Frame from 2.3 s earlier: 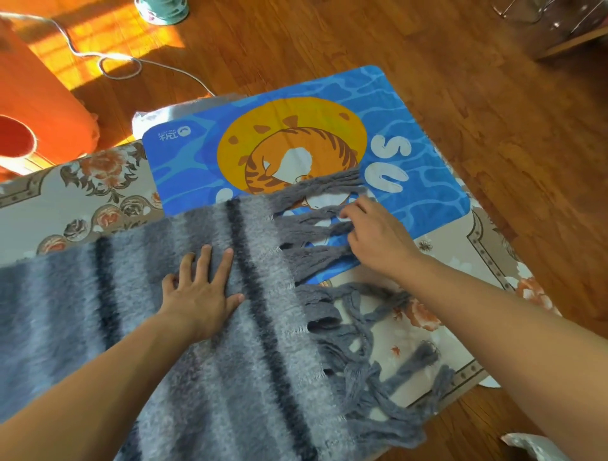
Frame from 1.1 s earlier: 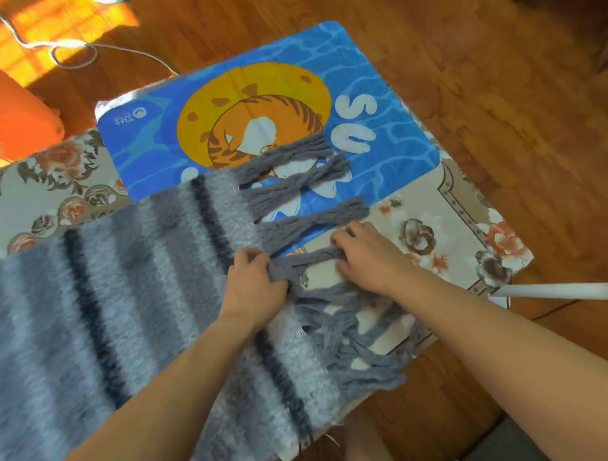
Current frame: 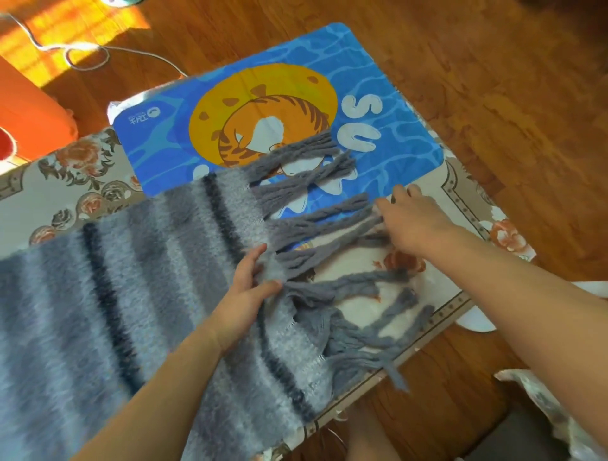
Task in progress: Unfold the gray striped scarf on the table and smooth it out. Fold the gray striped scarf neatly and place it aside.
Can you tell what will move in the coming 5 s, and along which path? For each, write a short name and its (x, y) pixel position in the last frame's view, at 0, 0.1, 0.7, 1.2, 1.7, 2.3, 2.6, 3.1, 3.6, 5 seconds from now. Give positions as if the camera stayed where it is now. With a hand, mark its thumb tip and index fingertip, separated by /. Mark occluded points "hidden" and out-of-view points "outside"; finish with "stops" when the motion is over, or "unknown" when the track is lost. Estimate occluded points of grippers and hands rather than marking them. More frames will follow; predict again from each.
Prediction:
gray striped fringed scarf: (166, 318) (165, 321) (162, 327) (126, 368) (123, 390) (103, 418) (97, 403) (48, 444) (58, 420) (190, 413)
left hand: (285, 283)/(272, 245) (287, 294)/(275, 255) (270, 335)/(230, 302) (253, 356)/(234, 316) (235, 431)/(228, 379) (235, 420)/(227, 380) (237, 423)/(227, 383) outside outside outside
right hand: (394, 221)/(380, 210) (377, 237)/(365, 225) (368, 276)/(356, 259) (336, 324)/(317, 301) (363, 329)/(350, 315) (387, 360)/(375, 361) (423, 325)/(419, 299) (190, 327)/(188, 289) (200, 317)/(204, 283) (238, 271)/(251, 271)

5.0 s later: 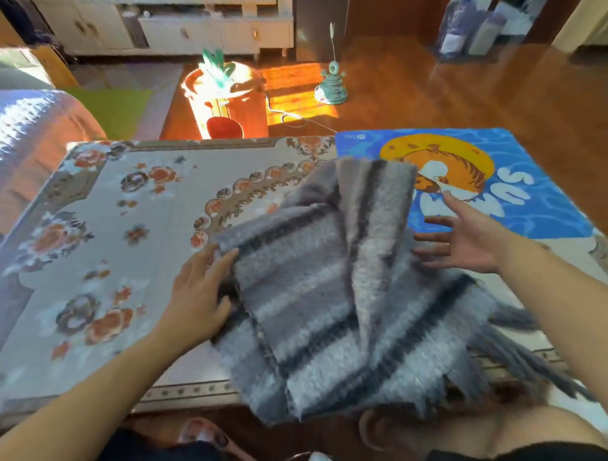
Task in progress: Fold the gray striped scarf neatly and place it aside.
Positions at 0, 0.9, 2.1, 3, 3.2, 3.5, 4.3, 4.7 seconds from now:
gray striped fringed scarf: (347, 290) (267, 250) (217, 218) (230, 267) (235, 261) (247, 267) (271, 275) (265, 281)
left hand: (227, 296)/(230, 252) (207, 251)/(170, 260) (80, 161)/(85, 151) (119, 295)/(101, 303) (137, 300)/(113, 303) (135, 241)/(136, 240) (235, 384)/(251, 332) (198, 385)/(212, 331)
right hand: (441, 193)/(423, 220) (354, 243)/(361, 242) (336, 175)/(338, 170) (347, 293)/(367, 275) (327, 272)/(353, 247) (326, 300)/(321, 288) (365, 311)/(383, 285) (367, 322)/(373, 291)

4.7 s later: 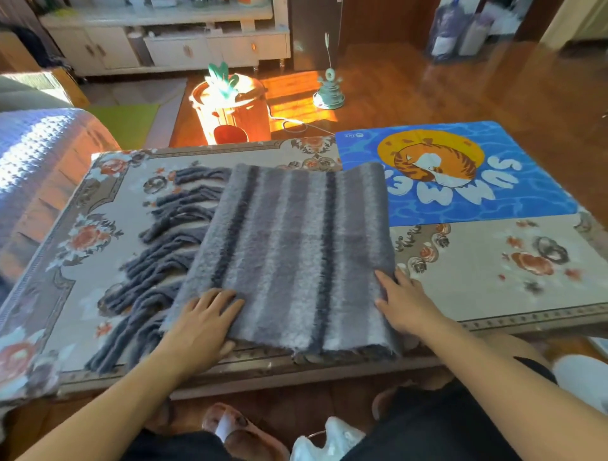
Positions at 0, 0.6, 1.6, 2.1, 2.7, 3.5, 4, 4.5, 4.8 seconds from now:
gray striped fringed scarf: (280, 261) (288, 253) (288, 261) (291, 268) (289, 266) (359, 257) (379, 277) (400, 269) (388, 256)
left hand: (226, 354)/(235, 308) (275, 288)/(252, 312) (279, 305)/(278, 289) (282, 286)/(291, 257) (270, 262)/(262, 237) (389, 211)/(385, 210) (406, 222)/(396, 200) (407, 221)/(394, 202) (361, 148)/(365, 168)
right hand: (373, 293)/(377, 267) (386, 329)/(387, 302) (377, 240)/(390, 227) (364, 188)/(369, 175) (371, 214)/(379, 189) (515, 211)/(514, 211) (595, 251)/(606, 243) (581, 202)/(581, 206) (463, 153)/(462, 166)

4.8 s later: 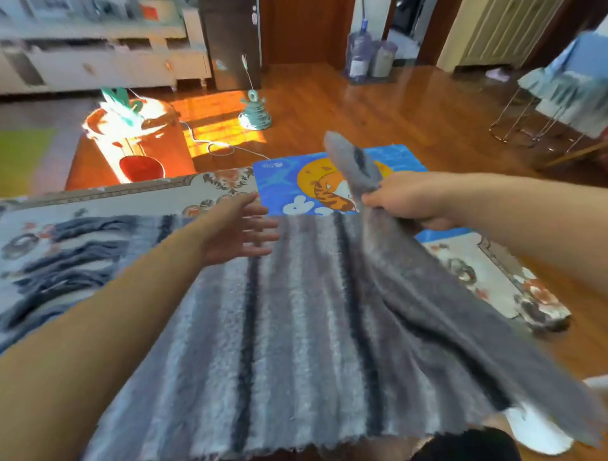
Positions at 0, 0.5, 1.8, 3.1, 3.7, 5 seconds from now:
gray striped fringed scarf: (299, 323) (211, 335) (201, 331) (215, 327) (233, 330) (227, 341)
left hand: (262, 197)/(271, 215) (143, 312)/(143, 316) (188, 330)/(171, 298) outside/(173, 401) outside/(140, 435) (54, 412)/(87, 394)
right hand: (362, 203)/(364, 216) (258, 290)/(261, 267) (256, 290)/(255, 262) (334, 374)/(289, 356) (356, 384)/(330, 346) (379, 332)/(372, 338)

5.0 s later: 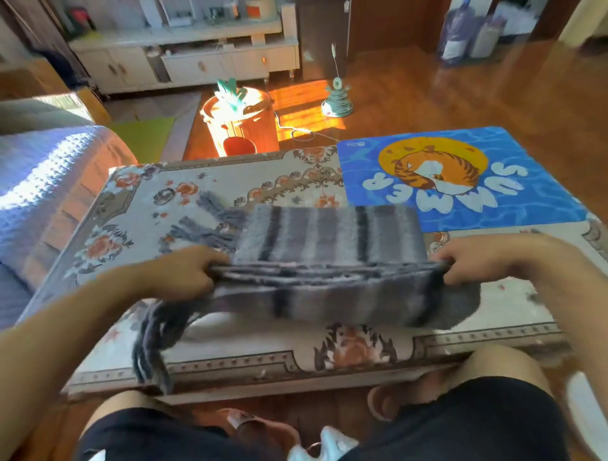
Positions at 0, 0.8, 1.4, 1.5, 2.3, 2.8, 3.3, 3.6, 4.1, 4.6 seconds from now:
gray striped fringed scarf: (318, 266) (318, 243) (320, 257) (318, 258) (313, 261) (312, 262) (316, 256) (298, 248) (251, 248) (253, 257)
left hand: (206, 288)/(222, 285) (299, 234)/(286, 219) (293, 251)/(286, 231) (260, 258)/(261, 239) (213, 230)/(205, 231) (324, 246)/(311, 225) (339, 249)/(333, 228) (314, 229)/(316, 223) (211, 235)/(244, 253) (228, 260)/(220, 234)
right hand: (453, 284)/(444, 289) (407, 245)/(410, 250) (376, 229)/(393, 213) (377, 229)/(394, 213) (376, 230)/(392, 213) (392, 235)/(402, 215) (403, 244)/(409, 247) (359, 204)/(361, 208) (232, 235)/(246, 231) (264, 233)/(267, 210)

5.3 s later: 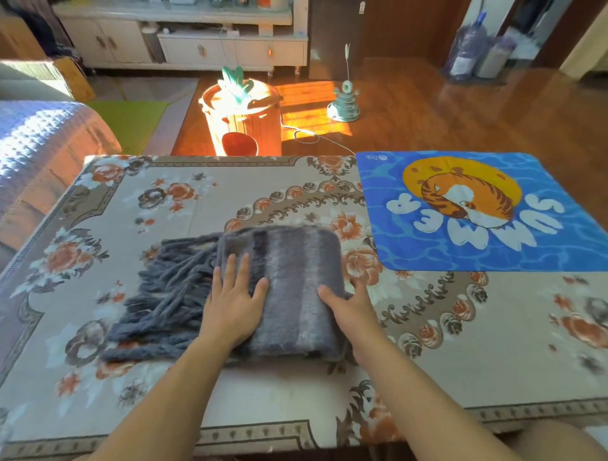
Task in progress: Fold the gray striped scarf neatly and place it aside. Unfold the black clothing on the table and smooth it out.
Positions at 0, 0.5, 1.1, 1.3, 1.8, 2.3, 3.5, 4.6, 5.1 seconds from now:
gray striped fringed scarf: (261, 293) (356, 341) (373, 341) (431, 287) outside (522, 170) (517, 169) hidden hidden
left hand: (266, 278)/(245, 254) (358, 290)/(334, 274) (358, 291)/(338, 311) (419, 230)/(411, 251) (431, 209)/(408, 185) (424, 230)/(410, 211) (512, 209)/(508, 176) (71, 362)/(74, 355) outside
right hand: (318, 286)/(342, 279) (425, 293)/(443, 270) (436, 330)/(409, 330) (485, 295)/(462, 288) outside (537, 206)/(534, 169) (536, 162)/(538, 155) (238, 286)/(247, 281) (17, 263)/(28, 254)

